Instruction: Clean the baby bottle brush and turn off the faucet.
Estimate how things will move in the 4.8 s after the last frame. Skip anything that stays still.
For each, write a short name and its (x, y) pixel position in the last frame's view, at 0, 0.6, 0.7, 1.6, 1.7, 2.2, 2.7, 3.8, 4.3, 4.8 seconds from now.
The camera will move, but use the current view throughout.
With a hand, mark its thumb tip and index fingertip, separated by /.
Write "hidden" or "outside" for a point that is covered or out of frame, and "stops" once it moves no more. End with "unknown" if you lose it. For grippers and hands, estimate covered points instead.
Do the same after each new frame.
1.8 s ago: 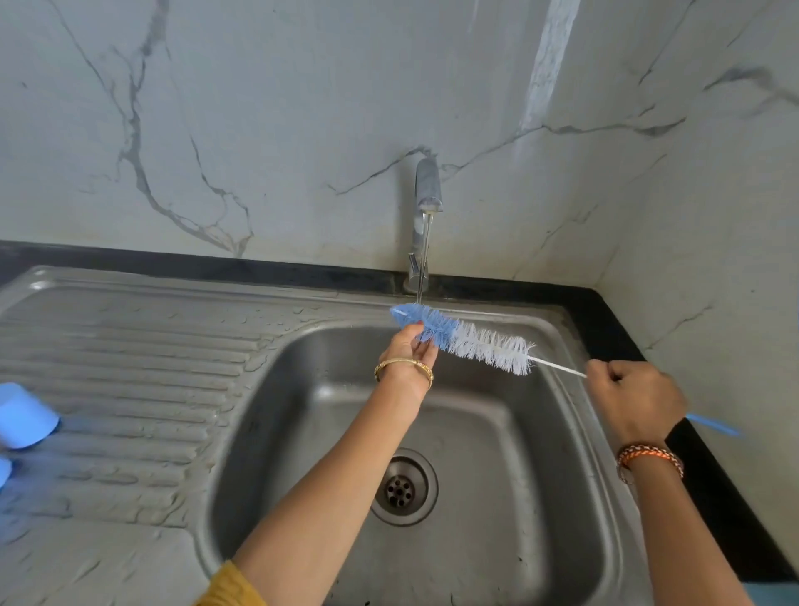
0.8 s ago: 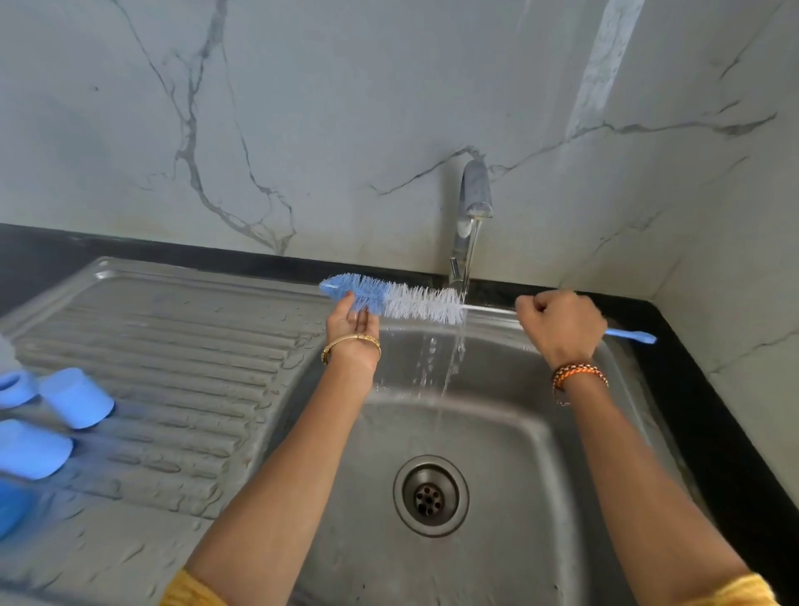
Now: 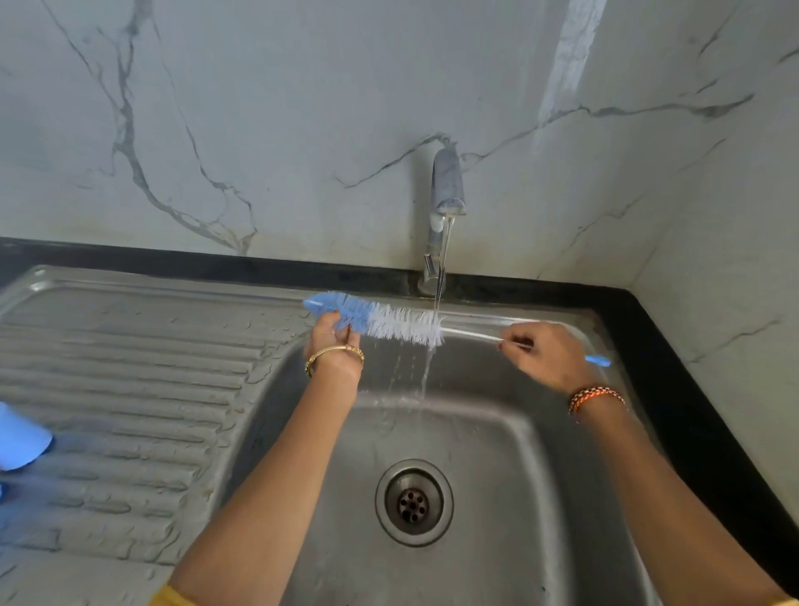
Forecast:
blue and white bottle brush: (415, 326) (403, 302) (403, 300) (405, 293) (406, 294) (403, 288) (402, 287) (402, 280) stops
left hand: (344, 311)/(342, 314) (340, 295)/(314, 296) (341, 293)/(315, 289) (344, 279)/(308, 286) (344, 279)/(312, 287) (357, 282)/(341, 274) (351, 300)/(331, 284) (422, 380)/(424, 365) (408, 443)/(409, 422) (402, 483)/(406, 463)
right hand: (501, 341)/(499, 347) (506, 305)/(492, 302) (505, 301)/(490, 299) (496, 304)/(494, 284) (494, 305)/(494, 282) (495, 291)/(487, 286) (491, 293)/(496, 277) (436, 286)/(445, 313) (429, 451)/(432, 440) (450, 526)/(453, 504)

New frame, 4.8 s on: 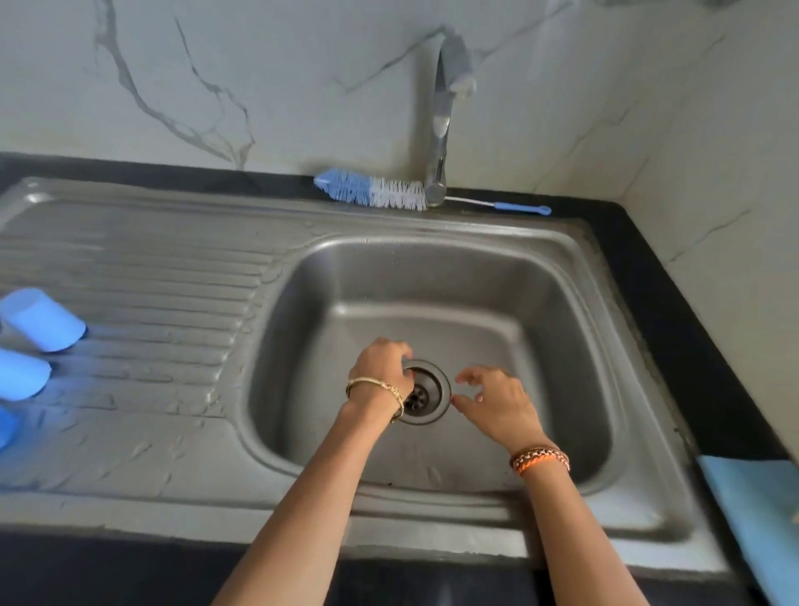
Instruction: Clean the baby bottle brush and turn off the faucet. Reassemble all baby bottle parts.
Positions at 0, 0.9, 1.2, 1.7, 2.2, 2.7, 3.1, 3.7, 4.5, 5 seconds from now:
wide clear baby bottle with printed logo: hidden outside outside outside outside outside (186, 247) (350, 328) (80, 416) (65, 417)
left hand: (408, 365)/(412, 351) (328, 382)/(325, 346) (155, 368)/(157, 337) outside outside outside (83, 347)/(66, 303) (219, 372)/(213, 341) (76, 436)/(60, 366) (81, 433)/(29, 365)
right hand: (451, 397)/(453, 382) (385, 383)/(392, 329) (230, 338)/(223, 327) outside outside outside (165, 216)/(189, 207) (325, 310)/(370, 288) (147, 417)/(137, 397) (148, 379)/(129, 345)

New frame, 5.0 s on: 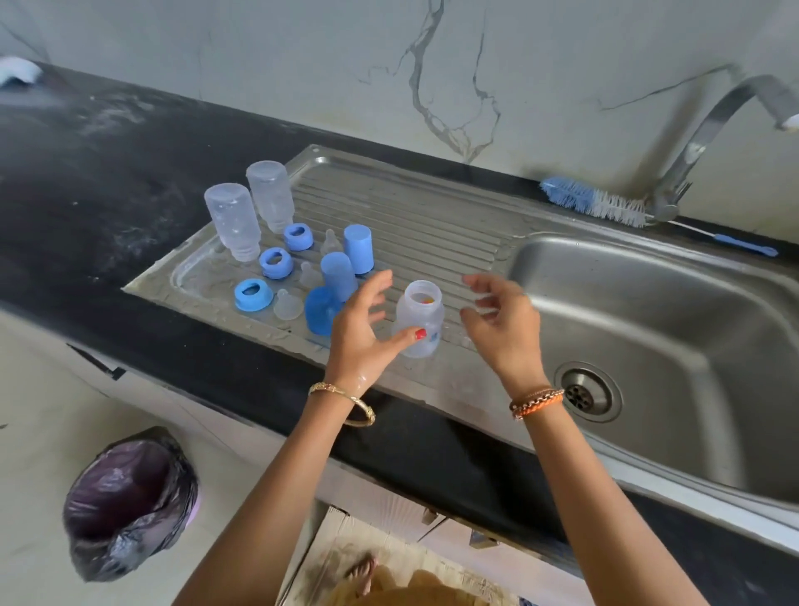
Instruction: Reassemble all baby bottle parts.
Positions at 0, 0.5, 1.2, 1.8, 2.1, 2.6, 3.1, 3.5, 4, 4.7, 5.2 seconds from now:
wide sky-blue screw ring: (252, 295) (252, 295) (244, 269) (471, 214) (308, 264) (226, 278) (236, 271) (331, 243) (529, 286) (571, 303) (587, 305)
wide clear bottle nipple: (287, 305) (287, 305) (287, 305) (287, 305) (287, 305) (287, 305) (279, 274) (417, 279) (589, 285) (587, 301) (586, 306)
left hand: (421, 331)/(395, 275) (220, 315)/(213, 294) (208, 311)/(208, 290) (318, 264)/(317, 251) (278, 231)/(315, 238) (203, 248)/(229, 260) (215, 239)/(237, 253) (313, 211)/(333, 222) (556, 282)/(547, 255) (584, 321)/(576, 273) (616, 326)/(608, 272)
right hand: (465, 305)/(460, 277) (263, 275)/(237, 258) (236, 276)/(238, 245) (458, 208)/(476, 192) (305, 278)/(301, 211) (279, 274)/(275, 254) (285, 259)/(285, 253) (499, 269)/(498, 262) (600, 283)/(597, 279) (598, 297)/(597, 289) (583, 301)/(587, 294)

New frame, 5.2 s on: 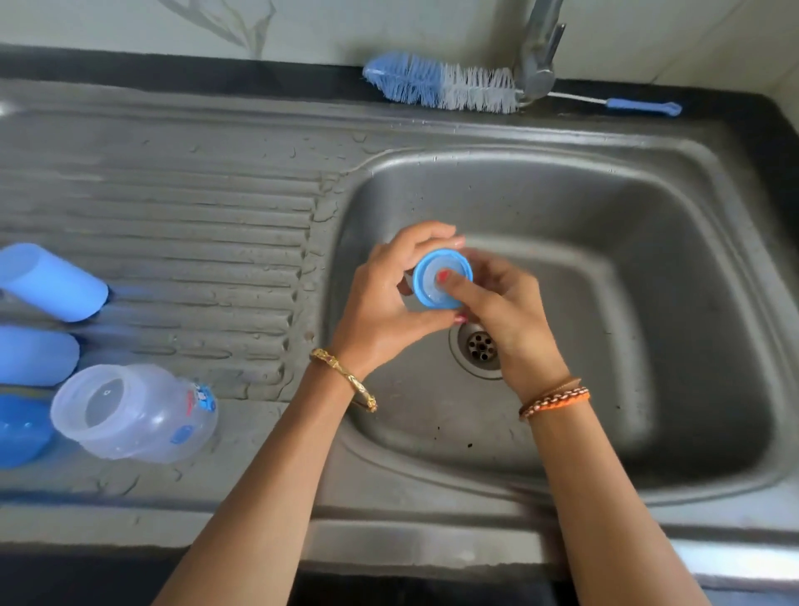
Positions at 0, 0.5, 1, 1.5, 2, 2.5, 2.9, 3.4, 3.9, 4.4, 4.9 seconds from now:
wide sky-blue screw ring: (442, 277) (428, 285) (436, 293) (446, 298) (443, 286) (427, 289) (435, 289) (450, 288) (444, 300) (464, 308) (433, 271)
wide clear bottle nipple: (441, 279) (429, 284) (436, 293) (445, 299) (443, 285) (428, 287) (435, 288) (449, 287) (444, 297) (466, 303) (437, 274)
left hand: (478, 312)/(454, 226) (429, 277)/(435, 257) (427, 283)/(443, 270) (439, 287)/(447, 269) (436, 282)/(442, 251) (423, 285)/(435, 248) (420, 283)/(435, 251) (442, 286)/(450, 250) (444, 300)/(444, 269) (452, 315)/(470, 268) (412, 251)/(429, 235)
right hand: (435, 272)/(443, 254) (441, 279)/(424, 272) (447, 285)/(435, 275) (452, 278)/(432, 275) (444, 294)/(437, 269) (432, 291)/(418, 277) (426, 300)/(431, 274) (446, 292)/(441, 277) (440, 295)/(432, 277) (455, 297)/(442, 284) (477, 263)/(438, 264)

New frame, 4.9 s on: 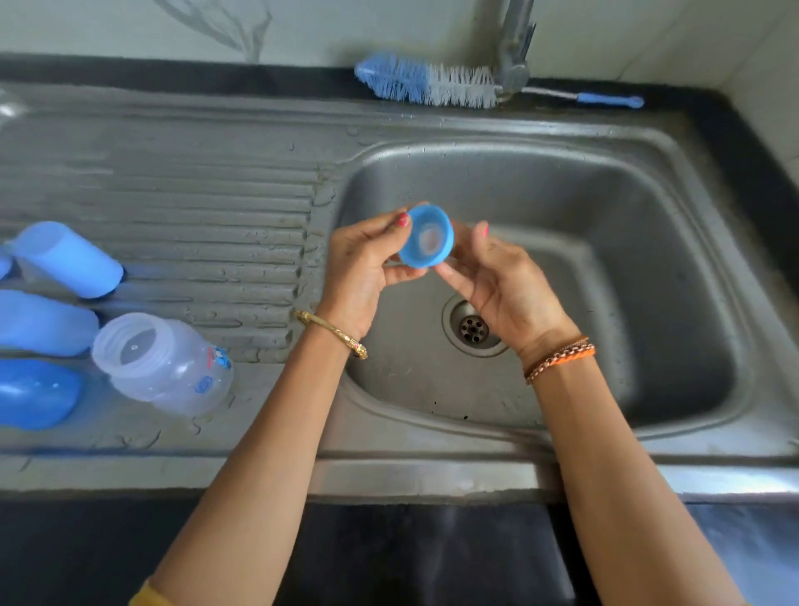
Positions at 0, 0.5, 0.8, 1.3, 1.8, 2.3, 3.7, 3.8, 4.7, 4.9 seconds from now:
wide clear baby bottle with printed logo: (169, 365) (169, 365) (169, 365) (167, 369) (191, 358) (190, 356) (220, 348) (237, 348) (241, 342) (248, 347)
wide sky-blue screw ring: (426, 236) (404, 261) (263, 195) (114, 337) (136, 335) (150, 326) (221, 303) (214, 316) (240, 301) (250, 297)
wide clear bottle nipple: (429, 237) (410, 267) (308, 202) (113, 299) (133, 312) (139, 296) (226, 273) (217, 279) (242, 262) (251, 263)
left hand: (406, 219)/(421, 205) (380, 243)/(396, 237) (199, 129)/(212, 89) (188, 417)/(157, 304) (224, 382)/(189, 322) (220, 382)/(182, 350) (275, 378)/(228, 321) (284, 379)/(249, 310) (294, 377)/(258, 305) (309, 379)/(267, 305)
right hand: (465, 226)/(431, 225) (414, 277)/(399, 270) (312, 187)/(277, 166) (74, 310)/(107, 295) (105, 371)/(129, 298) (96, 361)/(164, 299) (171, 343)/(215, 233) (135, 362)/(198, 229) (222, 340)/(228, 230) (184, 333)/(241, 245)

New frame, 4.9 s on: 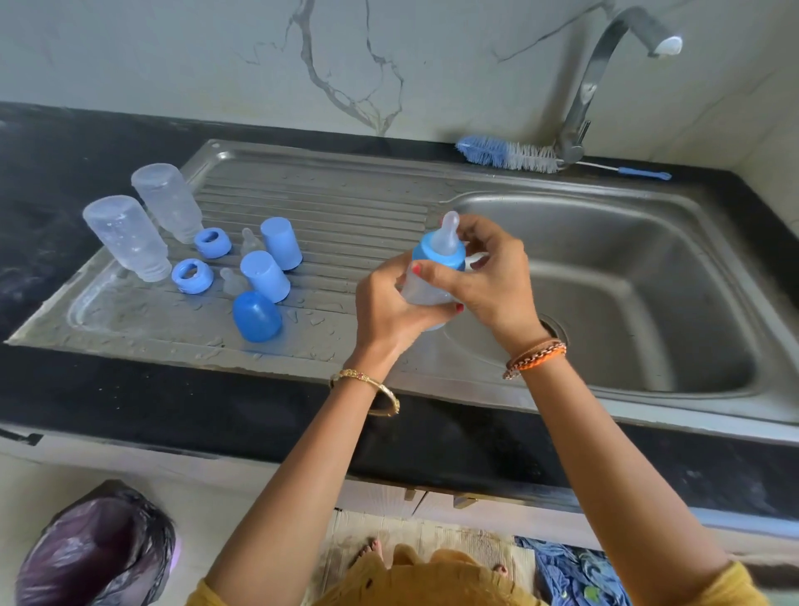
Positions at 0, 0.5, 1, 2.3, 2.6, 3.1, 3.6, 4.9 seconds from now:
wide clear baby bottle with printed logo: (427, 285) (435, 286) (448, 282) (402, 292) (390, 288) (327, 274) (177, 292) (400, 288)
wide sky-blue screw ring: (441, 251) (457, 255) (470, 242) (425, 260) (399, 256) (318, 230) (151, 247) (407, 255)
wide clear bottle nipple: (447, 231) (470, 241) (479, 225) (439, 247) (411, 247) (309, 203) (133, 222) (412, 231)
dark blue dome cap: (257, 317) (257, 317) (257, 317) (257, 317) (257, 317) (257, 317) (259, 316) (557, 184)
left hand: (469, 300)/(446, 258) (477, 299)/(445, 273) (493, 302)/(467, 273) (431, 324)/(406, 290) (420, 306)/(399, 264) (353, 279)/(338, 248) (205, 279)/(183, 256) (432, 296)/(413, 259)
right hand: (408, 264)/(436, 225) (417, 262)/(427, 234) (435, 234)/(444, 196) (398, 261)/(437, 259) (379, 259)/(419, 263) (403, 200)/(378, 225) (238, 325)/(246, 288) (551, 187)/(545, 190)

